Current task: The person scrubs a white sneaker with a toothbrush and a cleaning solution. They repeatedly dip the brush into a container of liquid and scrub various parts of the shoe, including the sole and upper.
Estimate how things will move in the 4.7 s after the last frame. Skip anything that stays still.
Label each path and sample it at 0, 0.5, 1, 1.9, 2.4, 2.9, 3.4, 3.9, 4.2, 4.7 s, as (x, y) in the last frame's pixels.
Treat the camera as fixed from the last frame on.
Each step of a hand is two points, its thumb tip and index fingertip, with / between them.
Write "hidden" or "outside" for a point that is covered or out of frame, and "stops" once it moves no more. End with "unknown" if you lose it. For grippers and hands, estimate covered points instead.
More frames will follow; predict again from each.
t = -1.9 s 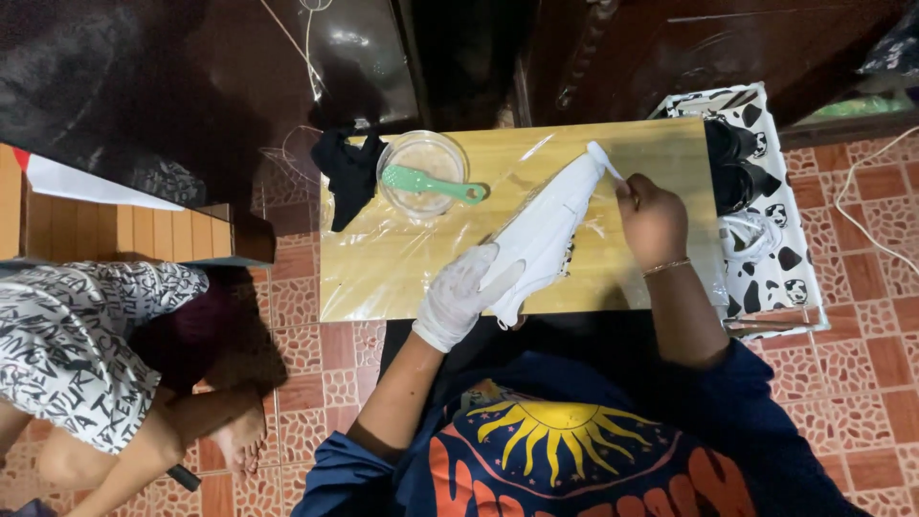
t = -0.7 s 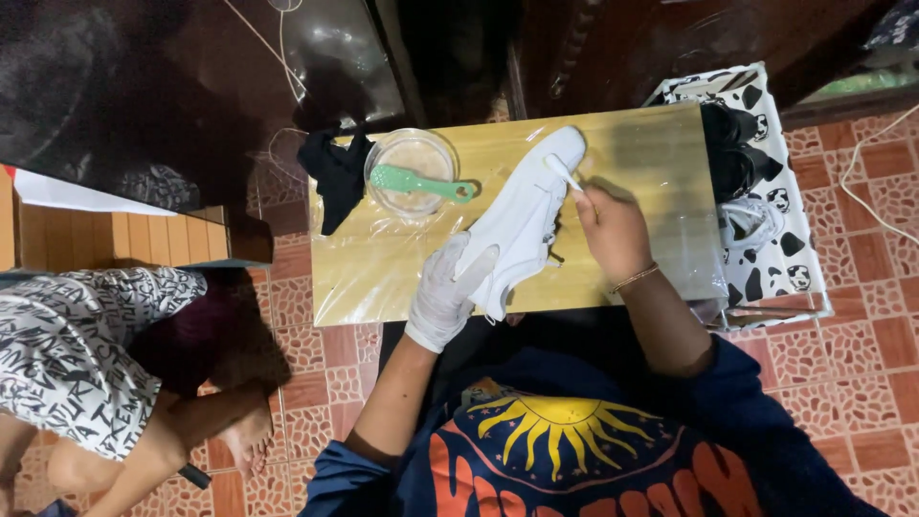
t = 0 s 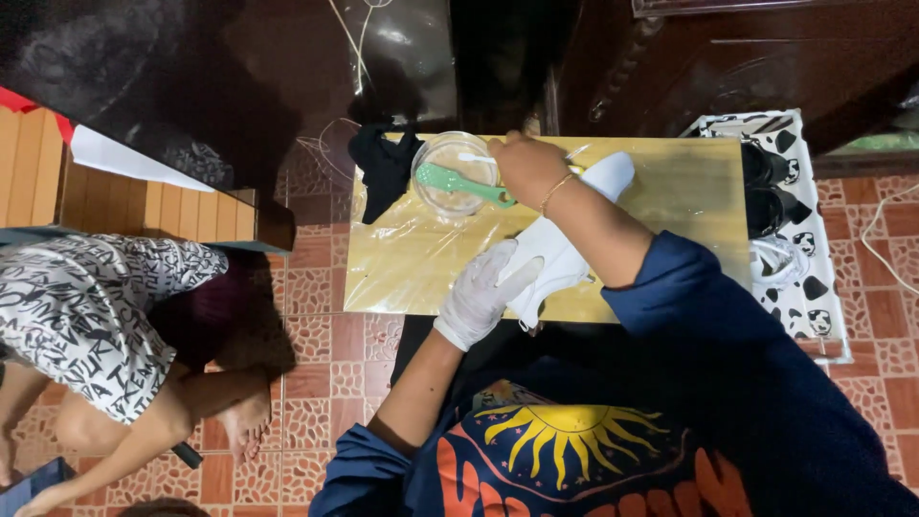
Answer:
white sneaker: (553, 247) (554, 243) (559, 241) (566, 233) (567, 232) (564, 234) (548, 257) (549, 253) (545, 251) (559, 231)
white and yellow toothbrush: (498, 159) (466, 172) (475, 171) (477, 176) (477, 176) (477, 176) (475, 175) (507, 168) (495, 174) (641, 240)
green scrub brush: (462, 184) (462, 184) (462, 184) (456, 189) (452, 193) (448, 197) (469, 201) stops
right hand: (512, 182)/(500, 152) (472, 189)/(473, 177) (485, 190)/(467, 182) (473, 204)/(459, 194) (472, 205)/(460, 197) (466, 208)/(454, 201) (488, 183)/(484, 185) (522, 177)/(514, 170) (516, 187)/(509, 175) (649, 259)/(648, 232)

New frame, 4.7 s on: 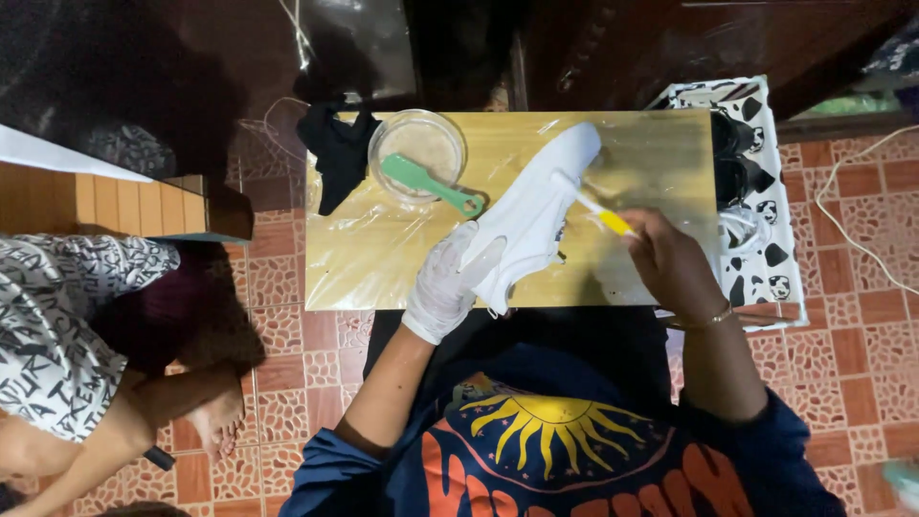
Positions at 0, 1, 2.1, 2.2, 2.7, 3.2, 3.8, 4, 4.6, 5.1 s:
white and yellow toothbrush: (613, 221) (607, 248) (626, 208) (612, 223) (630, 188) (616, 198) (547, 291) (596, 236) (554, 270) (546, 285)
left hand: (511, 270)/(486, 231) (484, 277)/(484, 246) (488, 280)/(491, 248) (486, 281)/(487, 246) (484, 276)/(489, 243) (486, 278)/(486, 241) (485, 277)/(491, 243) (483, 276)/(490, 241) (488, 281)/(482, 241) (490, 281)/(483, 238)
right hand: (621, 241)/(620, 213) (619, 276)/(619, 276) (625, 247)/(618, 225) (608, 251)/(600, 227) (625, 221)/(621, 192) (621, 222)/(616, 190) (584, 307)/(554, 280) (604, 287)/(581, 259) (572, 308)/(541, 287) (585, 304)/(548, 283)

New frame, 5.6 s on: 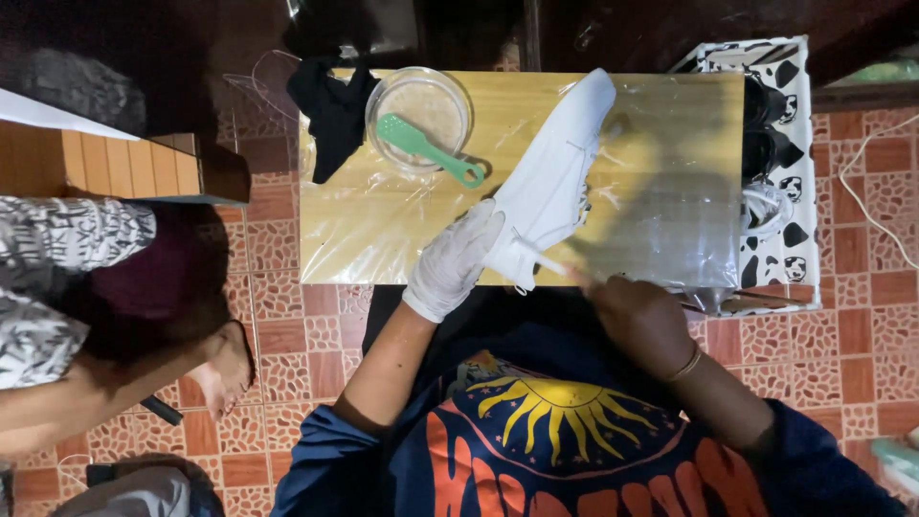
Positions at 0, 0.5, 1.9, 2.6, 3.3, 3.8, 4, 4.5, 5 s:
white sneaker: (549, 178) (545, 173) (546, 178) (541, 179) (529, 189) (542, 185) (543, 178) (551, 183) (552, 195)
white and yellow toothbrush: (570, 273) (581, 272) (585, 207) (542, 221) (550, 182) (563, 210) (605, 193) (620, 211) (503, 82)
left hand: (489, 262)/(498, 221) (483, 256)/(493, 215) (490, 252)/(500, 218) (491, 257)/(500, 221) (499, 251)/(492, 207) (497, 252)/(490, 206) (496, 255)/(489, 208) (497, 239)/(503, 209) (511, 226)/(548, 202)
right hand: (597, 284)/(600, 285) (602, 288)/(598, 280) (574, 187)/(595, 193) (527, 205)/(551, 200) (535, 173)/(564, 170) (545, 200)/(571, 201) (575, 191)/(601, 199) (598, 189)/(617, 213) (509, 90)/(519, 76)

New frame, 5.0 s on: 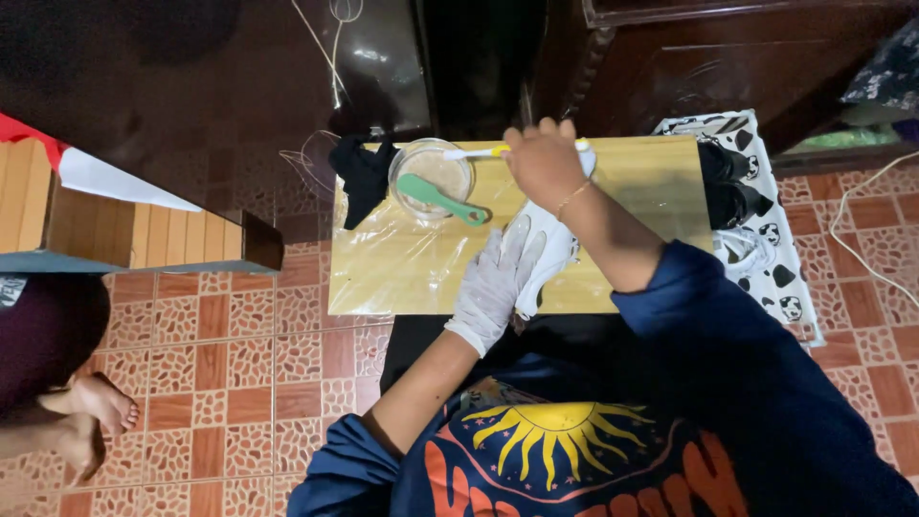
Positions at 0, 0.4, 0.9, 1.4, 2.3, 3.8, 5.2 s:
white sneaker: (546, 234) (531, 215) (569, 230) (562, 229) (576, 238) (564, 233) (535, 233)
white and yellow toothbrush: (501, 151) (565, 143) (604, 259) (613, 229) (605, 273) (652, 254) (662, 237)
left hand: (514, 263)/(542, 238) (534, 279)/(524, 232) (534, 259)/(526, 239) (533, 261)/(528, 237) (545, 286)/(533, 256) (525, 269)/(517, 240) (480, 257)/(502, 251)
right hand: (506, 156)/(514, 146) (557, 154)/(567, 151) (579, 255)/(610, 258) (581, 229)/(611, 235) (592, 260)/(622, 262) (644, 245)/(661, 250) (638, 230)/(656, 242)

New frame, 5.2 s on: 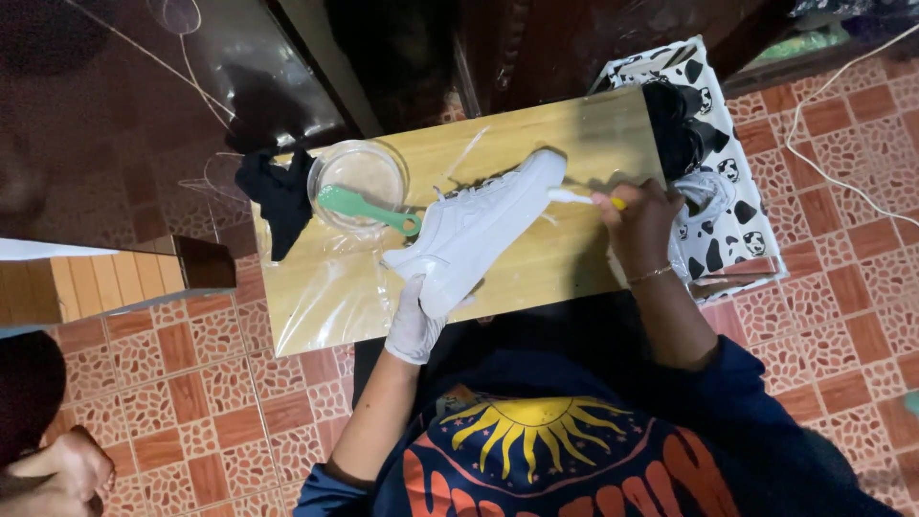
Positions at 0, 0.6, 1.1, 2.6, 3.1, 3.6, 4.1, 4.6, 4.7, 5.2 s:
white sneaker: (478, 228) (493, 225) (471, 227) (485, 224) (495, 219) (493, 254) (495, 258) (482, 272) (485, 265) (494, 246)
white and yellow toothbrush: (615, 203) (529, 258) (485, 270) (554, 215) (539, 261) (591, 214) (603, 169) (419, 161) (436, 153) (569, 193)
left hand: (423, 267)/(447, 252) (444, 271)/(446, 253) (418, 266)/(441, 250) (434, 261)/(454, 244) (471, 268)/(456, 245) (482, 317)/(454, 246) (477, 315)/(453, 248) (473, 318)/(448, 256) (471, 323)/(447, 262) (471, 323)/(472, 267)
right hand: (589, 199)/(610, 208) (506, 266)/(534, 246) (462, 281)/(491, 251) (520, 231)/(552, 220) (518, 262)/(552, 254) (570, 204)/(592, 216) (578, 152)/(598, 174) (420, 164)/(423, 150) (436, 157)/(440, 143) (557, 166)/(572, 192)

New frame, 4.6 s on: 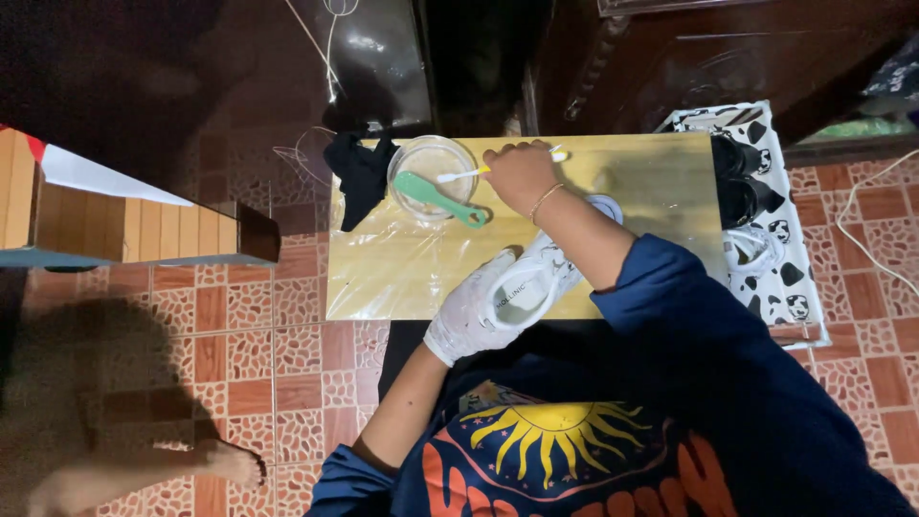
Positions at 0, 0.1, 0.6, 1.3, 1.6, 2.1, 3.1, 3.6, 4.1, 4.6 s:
white sneaker: (543, 270) (547, 263) (555, 250) (563, 252) (565, 257) (568, 257) (572, 262) stops
white and yellow toothbrush: (488, 168) (507, 163) (628, 218) (622, 220) (663, 187) (616, 217) (669, 191) (652, 220) (638, 222) (670, 201)
left hand: (526, 312)/(514, 250) (524, 316)/(513, 254) (520, 319)/(531, 265) (527, 306)/(542, 272) (526, 298)/(548, 276) (526, 294)/(552, 279) (535, 296)/(559, 286) stops
right hand: (489, 171)/(494, 159) (507, 166)/(512, 154) (620, 191)/(630, 218) (608, 199)/(628, 225) (641, 170)/(669, 208) (599, 197)/(632, 220) (650, 174)/(673, 206) (640, 205)/(653, 224) (629, 193)/(652, 227) (650, 180)/(663, 213)

